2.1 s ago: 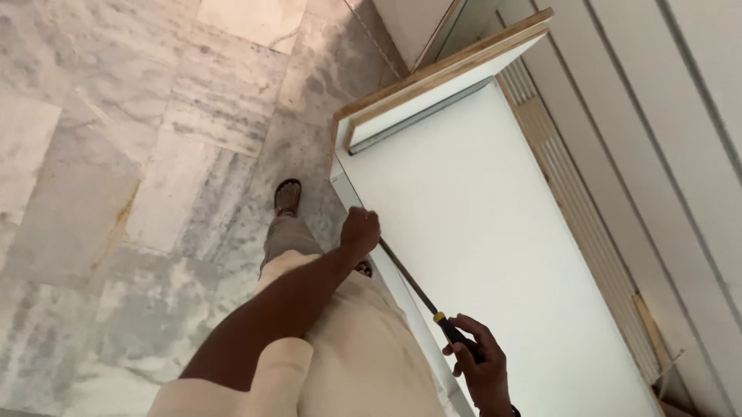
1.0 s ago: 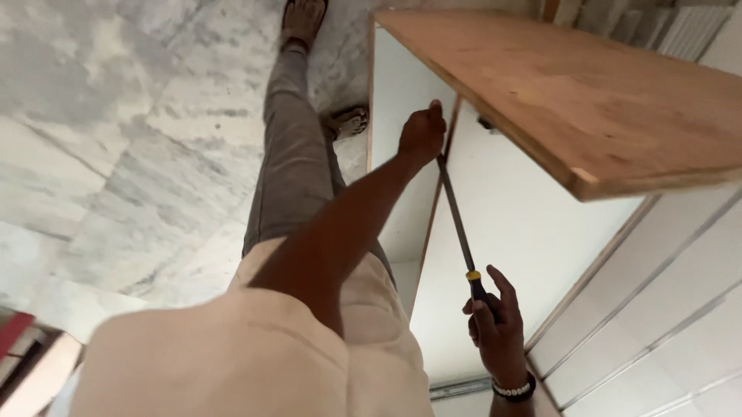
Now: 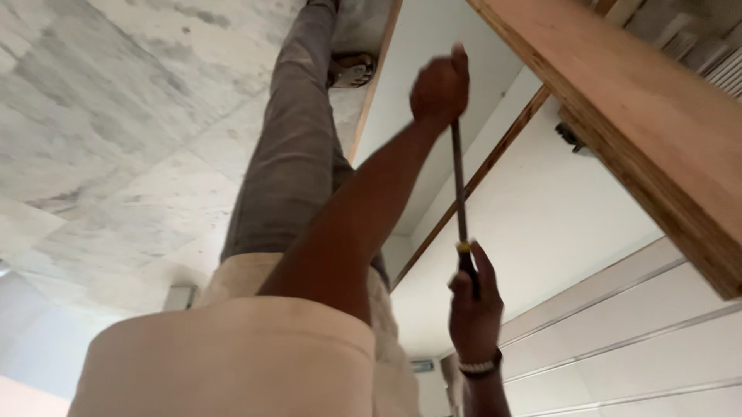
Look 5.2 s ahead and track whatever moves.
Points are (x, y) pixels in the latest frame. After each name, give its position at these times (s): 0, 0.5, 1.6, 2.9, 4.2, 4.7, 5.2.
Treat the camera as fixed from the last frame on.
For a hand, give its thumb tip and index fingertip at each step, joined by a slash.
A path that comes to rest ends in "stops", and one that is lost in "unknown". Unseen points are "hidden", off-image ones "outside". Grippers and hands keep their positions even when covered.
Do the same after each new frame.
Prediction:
metal file with black and yellow handle: (459, 195) (449, 192) (453, 175) (516, 267) (514, 274) (522, 275) (523, 276)
left hand: (466, 40)/(467, 80) (458, 49)/(457, 85) (460, 30)/(468, 69) (464, 232)/(449, 225) (440, 286)/(479, 260) (480, 178)/(473, 119) (496, 255)/(544, 224)
right hand: (471, 276)/(482, 249) (455, 274)/(465, 248) (451, 258)/(467, 233) (467, 309)/(461, 300) (471, 301)/(454, 303) stops

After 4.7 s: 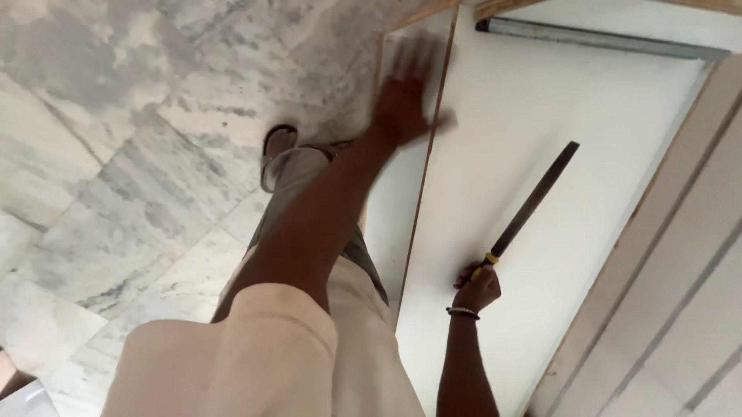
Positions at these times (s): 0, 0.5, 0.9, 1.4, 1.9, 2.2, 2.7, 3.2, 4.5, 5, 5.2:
metal file with black and yellow handle: (522, 218) (522, 216) (513, 222) (508, 215) (499, 209) stops
left hand: (435, 106)/(408, 50) (479, 185)/(505, 132) (481, 164)/(509, 104) (484, 143)/(489, 75) (484, 147)/(489, 78) (465, 146)/(480, 81) outside (465, 17)/(455, 38) (464, 161)/(418, 129) (433, 162)/(416, 152) (433, 161)/(421, 155)
right hand: (489, 267)/(472, 271) (487, 270)/(471, 272) (484, 269)/(469, 271) (486, 268)/(470, 270) (464, 261)/(463, 264) (463, 255)/(477, 254) (586, 180)/(590, 188) (595, 158)/(596, 172) (591, 163)/(594, 176) stops

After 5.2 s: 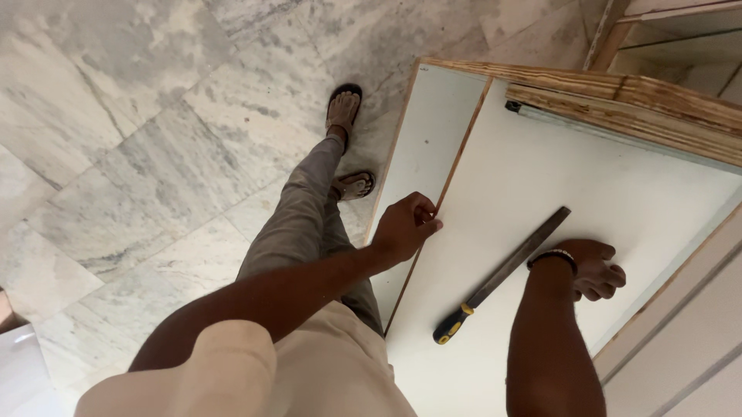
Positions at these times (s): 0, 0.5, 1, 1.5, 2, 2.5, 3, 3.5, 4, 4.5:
metal file with black and yellow handle: (502, 275) (502, 275) (502, 275) (502, 275) (502, 275) (502, 275) (502, 275) (502, 275) (483, 287) (422, 279)
left hand: (441, 224)/(430, 213) (429, 237)/(419, 234) (449, 211)/(432, 213) (485, 138)/(457, 108) (497, 101)/(479, 108) (492, 107)/(481, 109) (472, 151)/(471, 122) (423, 236)/(433, 218) (416, 236)/(411, 231) (430, 178)/(420, 173)
right hand: (607, 259)/(607, 266) (603, 257)/(604, 265) (611, 255)/(610, 265) (617, 250)/(613, 263) (616, 253)/(615, 265) (616, 253)/(616, 267) (611, 256)/(614, 269) (513, 284)/(533, 280) (460, 322)/(471, 307) (421, 332)/(424, 307)

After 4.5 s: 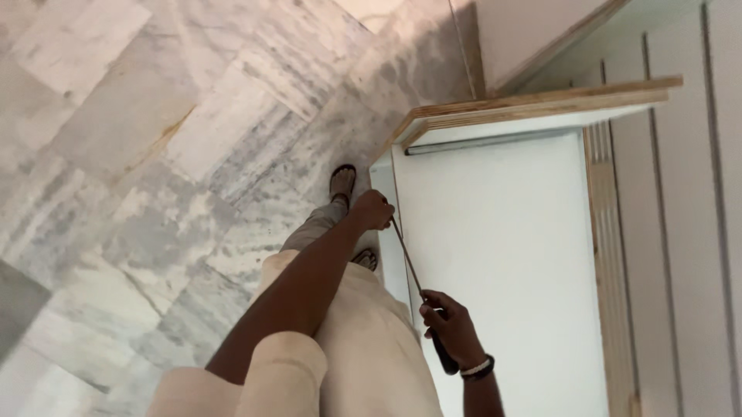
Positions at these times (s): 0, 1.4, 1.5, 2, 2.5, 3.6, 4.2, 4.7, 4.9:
metal file with black and yellow handle: (419, 286) (414, 258) (415, 255) (413, 248) (411, 246) (443, 279) (416, 267) (402, 246) (414, 262)
left hand: (390, 215)/(384, 216) (395, 174)/(395, 202) (393, 168)/(395, 186) (390, 173)/(391, 190) (377, 166)/(385, 182) (395, 249)/(395, 247) (391, 188)/(401, 205) (382, 178)/(393, 192) (387, 188)/(400, 206)
right hand: (422, 306)/(421, 294) (432, 297)/(430, 276) (425, 286)/(425, 267) (422, 279)/(423, 263) (420, 281)/(423, 261) (445, 331)/(451, 313) (423, 301)/(427, 287) (410, 274)/(412, 262) (420, 293)/(424, 278)

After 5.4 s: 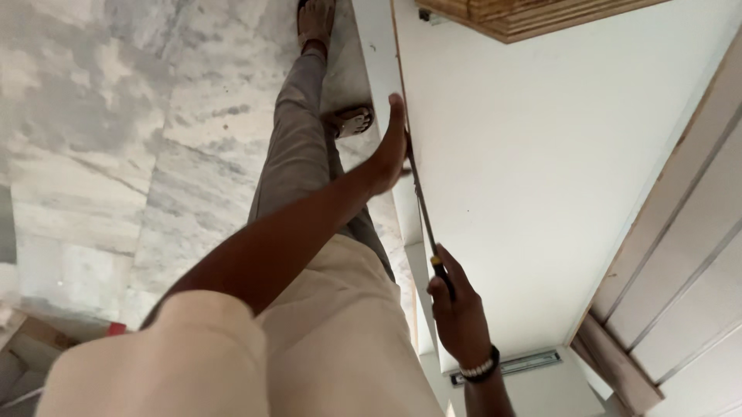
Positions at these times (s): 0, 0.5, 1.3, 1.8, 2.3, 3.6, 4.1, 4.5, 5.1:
metal file with black and yellow handle: (424, 218) (424, 207) (484, 261) (478, 260) (490, 249) (479, 259) (425, 265) (437, 245) (429, 238)
left hand: (390, 104)/(409, 113) (371, 91)/(392, 105) (455, 161)/(404, 143) (442, 173)/(409, 163) (427, 173)/(393, 152) (433, 182)/(395, 153) (381, 149)/(398, 167) (398, 127)/(414, 156) (397, 122)/(410, 155)
right hand: (436, 277)/(442, 251) (441, 276)/(442, 246) (474, 328)/(484, 299) (473, 329)/(483, 299) (485, 320)/(495, 290) (472, 329)/(483, 300) (442, 345)/(445, 311) (453, 314)/(457, 282) (437, 300)/(445, 273)

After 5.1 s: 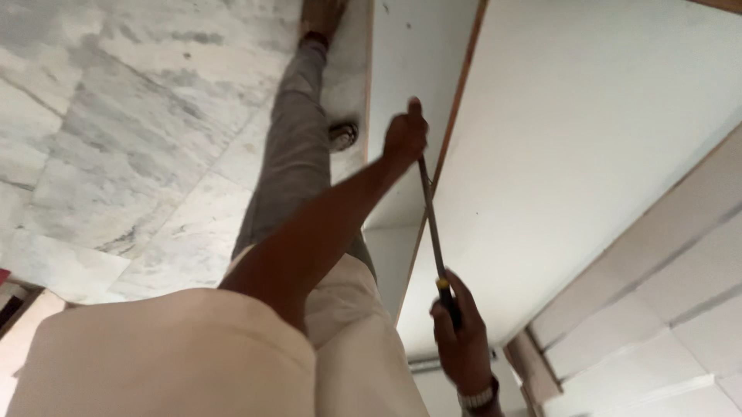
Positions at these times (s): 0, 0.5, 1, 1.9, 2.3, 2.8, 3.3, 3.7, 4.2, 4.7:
metal file with black and yellow handle: (434, 232) (430, 231) (456, 310) (461, 315) (493, 304) (487, 342) (463, 342) (505, 337) (499, 327) (476, 327)
left hand: (416, 94)/(421, 135) (380, 99)/(382, 130) (454, 209)/(421, 165) (427, 216)/(401, 204) (432, 223)/(411, 223) (417, 288)/(415, 270) (443, 243)/(437, 231) (468, 244)/(476, 221) (399, 306)/(431, 279) (416, 297)/(422, 268)
right hand: (440, 302)/(449, 273) (433, 305)/(441, 277) (430, 368)/(444, 344) (429, 362)/(444, 337) (459, 358)/(470, 330) (452, 373)/(463, 353) (435, 373)/(444, 354) (468, 371)/(480, 352) (466, 369)/(477, 348) (452, 384)/(467, 355)

